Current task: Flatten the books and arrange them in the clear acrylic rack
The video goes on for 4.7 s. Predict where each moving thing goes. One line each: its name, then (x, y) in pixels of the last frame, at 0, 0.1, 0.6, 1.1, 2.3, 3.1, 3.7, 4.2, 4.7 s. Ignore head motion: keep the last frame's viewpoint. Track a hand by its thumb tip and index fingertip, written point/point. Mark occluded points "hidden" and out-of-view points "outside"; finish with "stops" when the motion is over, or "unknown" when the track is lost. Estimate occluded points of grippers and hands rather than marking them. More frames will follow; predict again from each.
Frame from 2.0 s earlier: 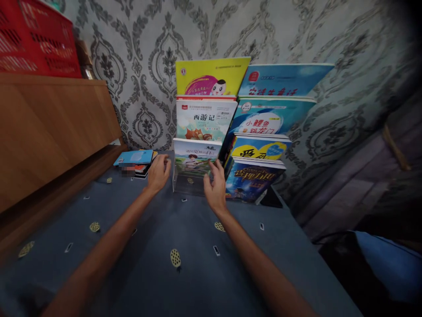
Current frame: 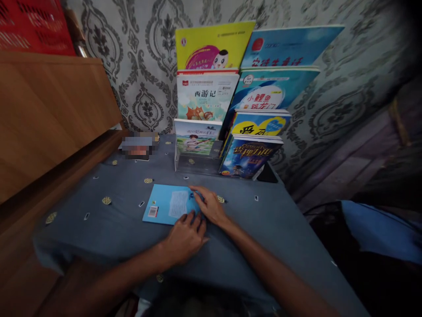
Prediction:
light blue book with a girl on the cover: (171, 204) (173, 204) (174, 206) (174, 204) (176, 205) (175, 204) (176, 202) (179, 192) (185, 209)
left hand: (205, 235)/(204, 220) (201, 233)/(201, 224) (161, 193)/(164, 186) (160, 193)/(164, 186) (176, 227)/(181, 206) (165, 224)/(167, 200) (165, 214)/(164, 210) (160, 187)/(155, 200) (164, 191)/(165, 190)
right hand: (194, 193)/(186, 187) (191, 198)/(183, 192) (185, 204)/(177, 196) (178, 204)/(177, 190) (195, 201)/(193, 188) (182, 214)/(183, 195) (195, 197)/(189, 195) (200, 195)/(198, 181) (204, 193)/(209, 206)

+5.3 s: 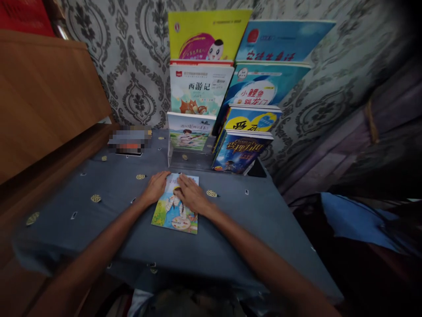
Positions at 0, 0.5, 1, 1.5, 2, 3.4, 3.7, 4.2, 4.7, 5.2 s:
light blue book with a girl on the cover: (177, 203) (176, 201) (178, 202) (176, 202) (177, 201) (176, 200) (176, 203) (178, 204) (181, 194) (181, 180)
left hand: (164, 179)/(171, 174) (176, 197)/(179, 185) (182, 214)/(187, 200) (189, 187)/(194, 181) (194, 204)/(201, 198) (164, 182)/(170, 177) (164, 183)/(170, 177) (167, 180)/(169, 173) (169, 165)/(170, 169) (157, 159)/(165, 160)
right hand: (175, 192)/(174, 180) (191, 188)/(190, 177) (193, 188)/(191, 178) (201, 178)/(196, 173) (200, 178)/(195, 174) (160, 228)/(154, 211) (180, 204)/(182, 188) (184, 200)/(189, 185) (194, 189)/(197, 180) (196, 185)/(194, 178)

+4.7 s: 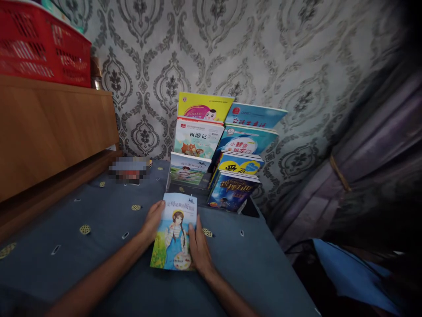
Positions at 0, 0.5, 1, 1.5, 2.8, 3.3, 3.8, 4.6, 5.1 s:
light blue book with a girl on the cover: (176, 231) (179, 216) (180, 215) (182, 208) (192, 165) stops
left hand: (167, 198)/(167, 202) (158, 192)/(164, 193) (160, 199)/(166, 203) (172, 204)/(169, 192) (175, 163)/(173, 156) (174, 162)/(174, 160) (173, 157)/(174, 161) (173, 157)/(173, 158) (173, 156)/(172, 157)
right hand: (189, 226)/(192, 216) (192, 222)/(190, 214) (195, 225)/(191, 217) (196, 212)/(192, 203) (204, 173)/(203, 161) (200, 177)/(204, 164) (199, 173)/(202, 162) (199, 175)/(199, 165) (200, 175)/(199, 164)

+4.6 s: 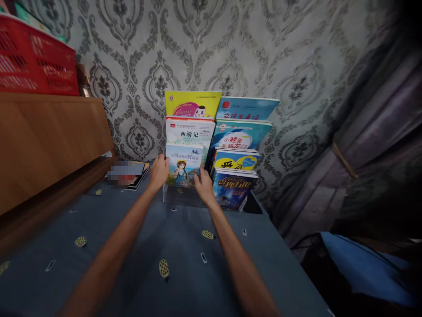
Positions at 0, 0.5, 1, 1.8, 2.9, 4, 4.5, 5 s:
left hand: (166, 159)/(167, 160) (166, 158)/(166, 159) (165, 159)/(165, 159) (140, 178)/(136, 173) (135, 176)/(137, 177) (138, 178)/(138, 176) (136, 179)/(136, 177) (135, 184)/(134, 185)
right hand: (195, 175)/(194, 165) (196, 175)/(194, 164) (198, 173)/(196, 162) (191, 186)/(179, 177) (202, 191)/(189, 174) (205, 213)/(185, 189) (204, 210)/(187, 189) (207, 211)/(188, 188)

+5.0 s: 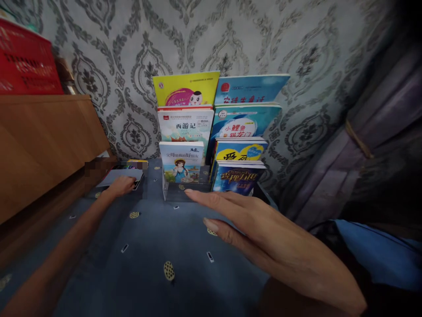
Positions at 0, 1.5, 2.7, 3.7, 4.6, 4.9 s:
plain gray notebook: (120, 178) (162, 239) (175, 250) stops
left hand: (134, 184)/(133, 186) (154, 227)/(150, 212) (154, 236)/(160, 225) (181, 274)/(192, 261) (198, 294)/(204, 260) (162, 269)/(168, 238)
right hand: (208, 220)/(184, 192) (183, 235)/(177, 224) (158, 254)/(154, 234) (202, 245)/(192, 231) (199, 251)/(192, 232) (198, 254)/(193, 232)

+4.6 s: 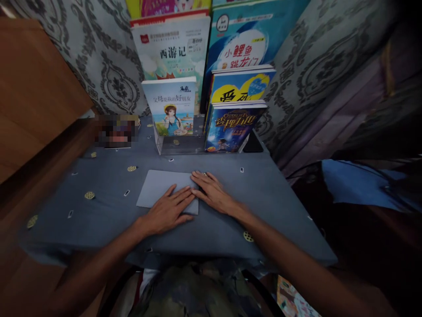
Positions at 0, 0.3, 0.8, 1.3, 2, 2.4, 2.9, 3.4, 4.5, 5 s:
left hand: (191, 217)/(197, 196) (162, 205)/(165, 183) (164, 220)/(167, 198) (158, 199)/(157, 202) (153, 178)/(155, 181) (158, 178)/(162, 172) (158, 179)/(163, 172) (161, 179)/(166, 171) (183, 213)/(195, 205) (161, 182)/(164, 172)
right hand: (192, 190)/(187, 178) (192, 192)/(188, 178) (192, 196)/(189, 187) (196, 201)/(192, 196) (186, 189)/(194, 199) (183, 187)/(183, 190) (156, 183)/(157, 168) (189, 171)/(183, 164) (187, 178)/(182, 167) (187, 178)/(181, 168)

